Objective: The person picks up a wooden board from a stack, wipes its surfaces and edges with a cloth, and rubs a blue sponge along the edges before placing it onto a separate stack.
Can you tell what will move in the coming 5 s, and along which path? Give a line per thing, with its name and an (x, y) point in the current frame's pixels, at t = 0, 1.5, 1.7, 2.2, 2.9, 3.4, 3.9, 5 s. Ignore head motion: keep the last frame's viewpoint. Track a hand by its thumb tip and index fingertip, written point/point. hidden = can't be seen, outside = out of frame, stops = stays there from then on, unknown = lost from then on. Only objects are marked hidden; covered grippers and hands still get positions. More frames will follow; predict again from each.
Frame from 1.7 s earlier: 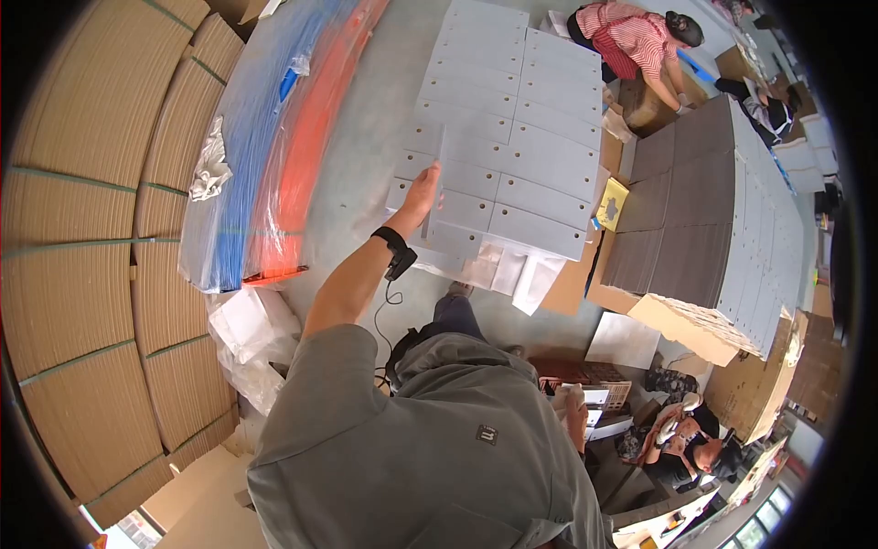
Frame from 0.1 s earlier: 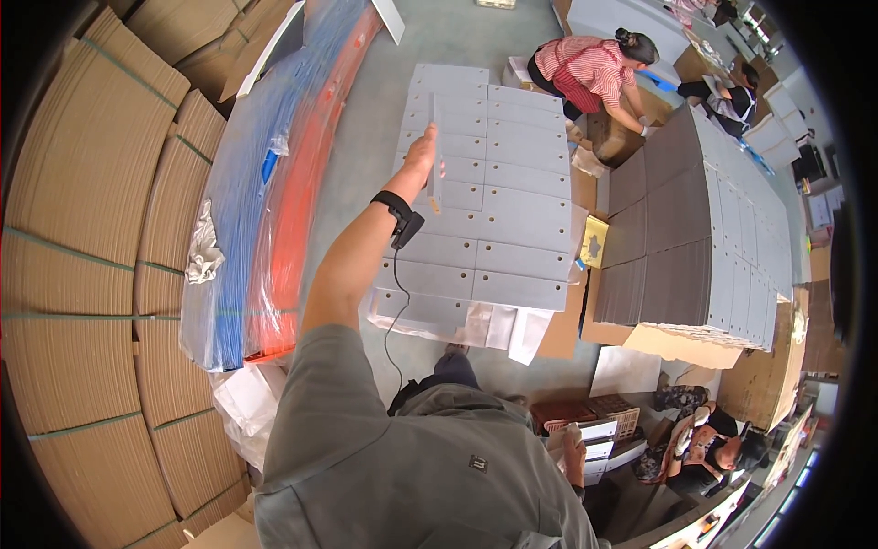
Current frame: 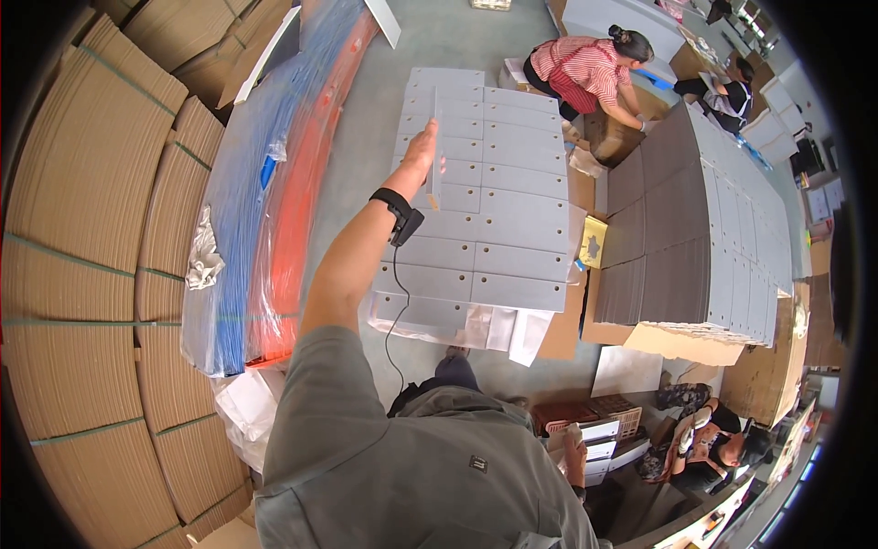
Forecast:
grey board with two holes: (435, 148) (572, 417) (584, 443) (601, 466) (632, 414) (607, 478) (613, 475) (611, 433)
cream wiping cloth: (562, 442) (633, 376) (643, 414) (659, 451) (619, 497) (674, 448) (644, 453) (619, 464)
left hand: (432, 120)/(440, 138) (591, 394)/(592, 413) (606, 415)/(605, 432) (630, 442)/(629, 451) (631, 399)/(653, 402) (618, 465)/(626, 470) (613, 462)/(631, 469) (631, 419)/(623, 411)
right hand: (569, 435)/(570, 434) (646, 360)/(648, 348) (651, 403)/(665, 387) (663, 452)/(677, 438) (641, 490)/(636, 485) (693, 436)/(694, 419) (678, 438)/(670, 424) (655, 446)/(645, 436)

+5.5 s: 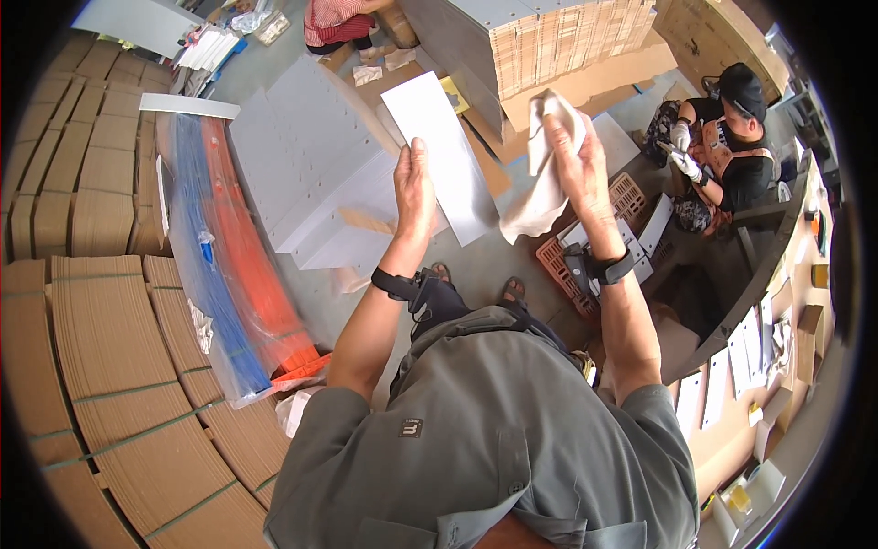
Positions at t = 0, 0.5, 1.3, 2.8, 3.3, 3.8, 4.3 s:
grey board with two holes: (442, 158) (493, 196) (481, 174) (385, 226) (360, 236) (345, 245) (338, 250)
cream wiping cloth: (542, 167) (543, 115) (474, 136) (415, 255) (403, 263) (438, 223) (499, 296)
left hand: (413, 144)/(425, 143) (475, 185)/(481, 182) (448, 143)/(463, 139) (375, 271)/(397, 274) (352, 265)/(363, 260) (334, 272)/(340, 270) (327, 268)/(334, 270)
right hand: (542, 129)/(545, 108) (537, 58)/(538, 50) (477, 138)/(466, 115) (404, 209)/(407, 212) (391, 219)/(393, 222) (427, 175)/(437, 176) (494, 248)/(494, 253)

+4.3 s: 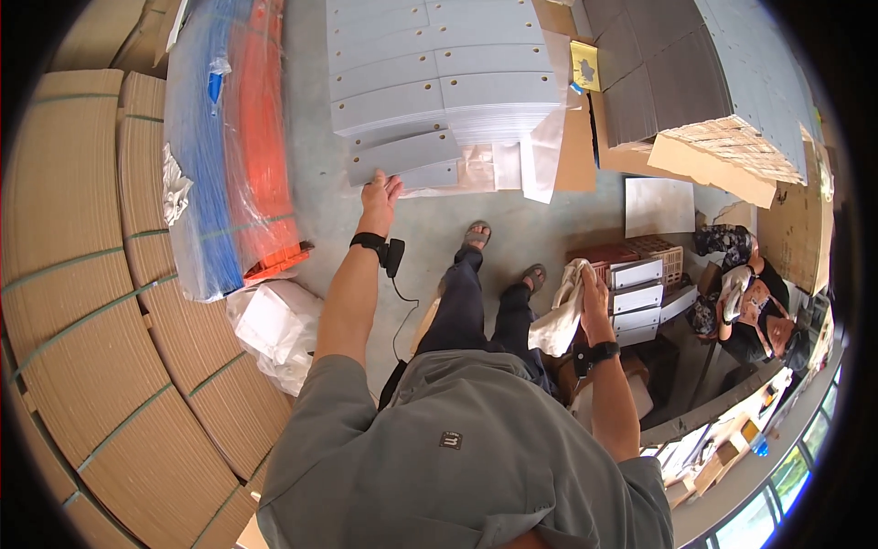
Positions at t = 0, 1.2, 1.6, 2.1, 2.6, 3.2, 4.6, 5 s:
cream wiping cloth: (562, 310) (554, 337) (568, 327) (565, 326) (591, 358) (492, 386) (581, 312) (591, 335)
left hand: (379, 171)/(383, 175) (461, 248)/(459, 252) (474, 269)/(473, 269) (481, 252)/(486, 237) (420, 262)/(418, 262) (397, 262)/(394, 263) (586, 305)/(588, 308) (618, 273)/(615, 255)
right hand: (586, 267)/(578, 266) (573, 304)/(569, 302) (578, 303)/(577, 299) (573, 310)/(572, 307) (608, 351)/(619, 344) (496, 387)/(494, 389) (570, 317)/(592, 314) (587, 336)/(599, 335)

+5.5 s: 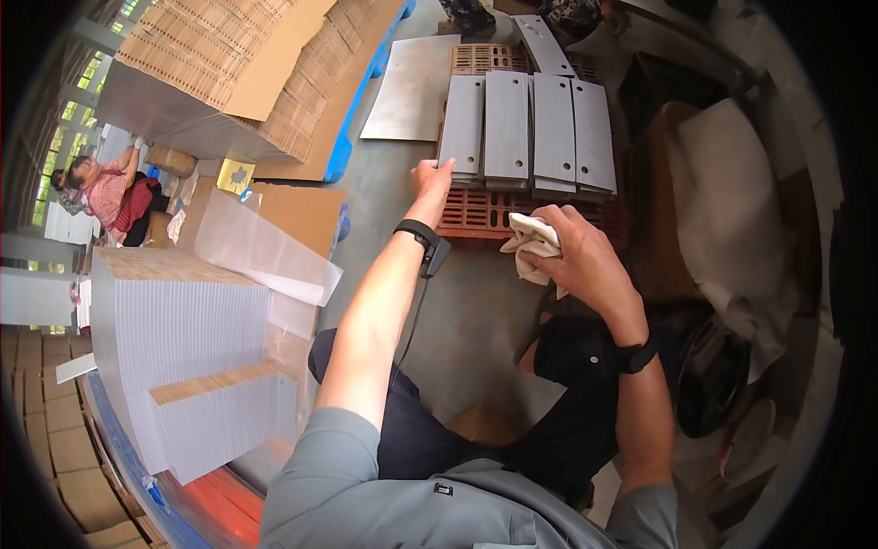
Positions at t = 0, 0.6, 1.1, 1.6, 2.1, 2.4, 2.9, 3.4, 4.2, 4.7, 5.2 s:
cream wiping cloth: (532, 244) (425, 254) (514, 140) (485, 183) (433, 232) (421, 260) (376, 394) (372, 375) (456, 413) (403, 358) (363, 401)
grey board with two holes: (464, 124) (457, 159) (432, 291) (377, 268) (383, 297) (378, 331) (329, 310) (357, 306) (312, 322) (300, 344) (346, 341)
left hand: (453, 163)/(435, 163) (404, 221)/(410, 208) (365, 348)/(366, 322) (339, 347)/(337, 319) (325, 328)/(379, 300) (345, 314)/(421, 298) (301, 304)/(360, 277) (332, 314)/(390, 293) (285, 317)/(344, 280) (314, 319)/(341, 285) (376, 369)/(385, 318)
right hand: (536, 256)/(539, 224) (435, 268)/(422, 229) (511, 133)/(521, 125) (496, 174)/(477, 169) (421, 238)/(414, 218) (413, 266)/(410, 235) (390, 388)/(365, 380) (384, 361)/(351, 351) (455, 410)/(435, 408) (412, 351)/(389, 338) (376, 394)/(340, 389)

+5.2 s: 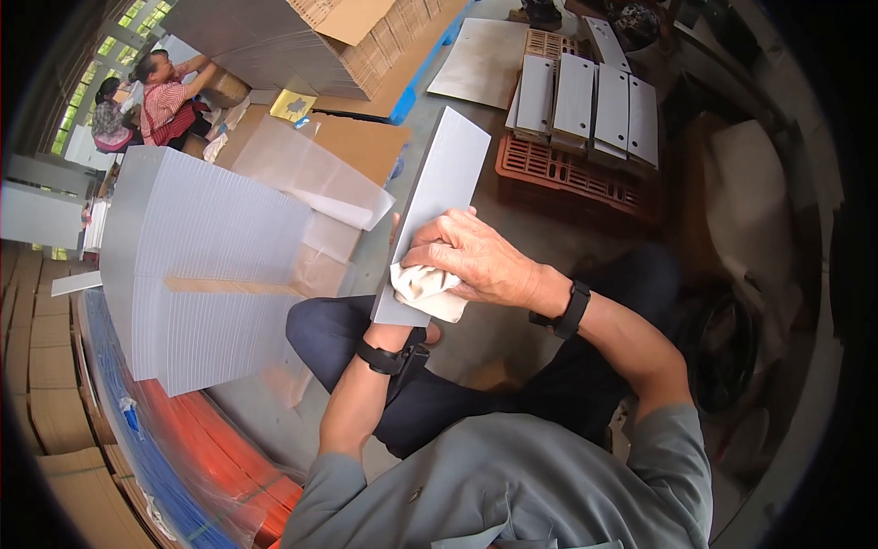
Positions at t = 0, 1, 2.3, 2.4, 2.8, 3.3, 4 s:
cream wiping cloth: (428, 288) (479, 163) (485, 320) (451, 253) (425, 238) (425, 245) (449, 277)
grey board with two holes: (434, 213) (446, 222) (359, 204) (365, 203) (355, 207) (360, 207) (322, 246)
left hand: (445, 259)/(456, 220) (408, 217)/(466, 203) (325, 204)/(371, 168) (329, 205)/(376, 170) (324, 206)/(375, 173) (333, 214)/(378, 180) (286, 241)/(327, 218)
right hand: (439, 287)/(412, 266) (484, 155)/(489, 126) (473, 316)/(455, 299) (452, 255)/(441, 231) (415, 242)/(425, 206) (410, 250)/(425, 227) (442, 288)/(441, 258)

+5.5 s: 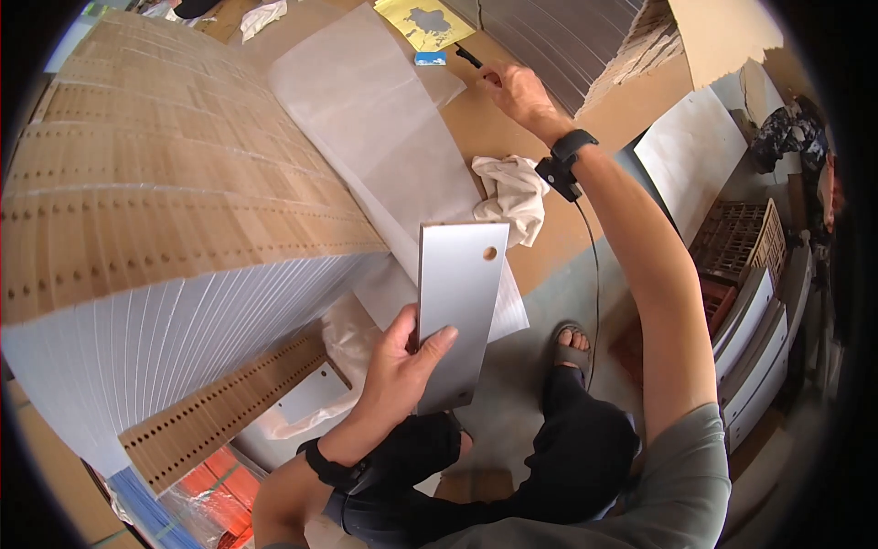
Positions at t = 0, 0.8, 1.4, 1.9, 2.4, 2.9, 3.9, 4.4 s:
grey board with two holes: (457, 313) (442, 316) (435, 314) (447, 310) (431, 303) (425, 276) (491, 135) (487, 135)
yellow sheet with grey putty: (425, 22) (424, 21) (437, 27) (444, 29) (444, 29) (444, 29) (447, 39) (446, 38)
small blue scraper: (431, 58) (431, 58) (431, 58) (429, 65) (443, 55) (462, 45) (445, 29) (452, 34)
left hand: (450, 330)/(448, 313) (434, 333)/(429, 327) (432, 330)/(427, 321) (439, 324)/(435, 315) (428, 317)/(424, 308) (425, 280)/(422, 271) (494, 101)/(460, 82) (491, 100)/(458, 80)
right hand: (475, 93)/(482, 78) (463, 48)/(459, 41) (478, 59)/(475, 51) (441, 76)/(437, 60) (446, 71)/(442, 57) (470, 58)/(464, 48) (449, 37)/(443, 26) (455, 38)/(449, 25)

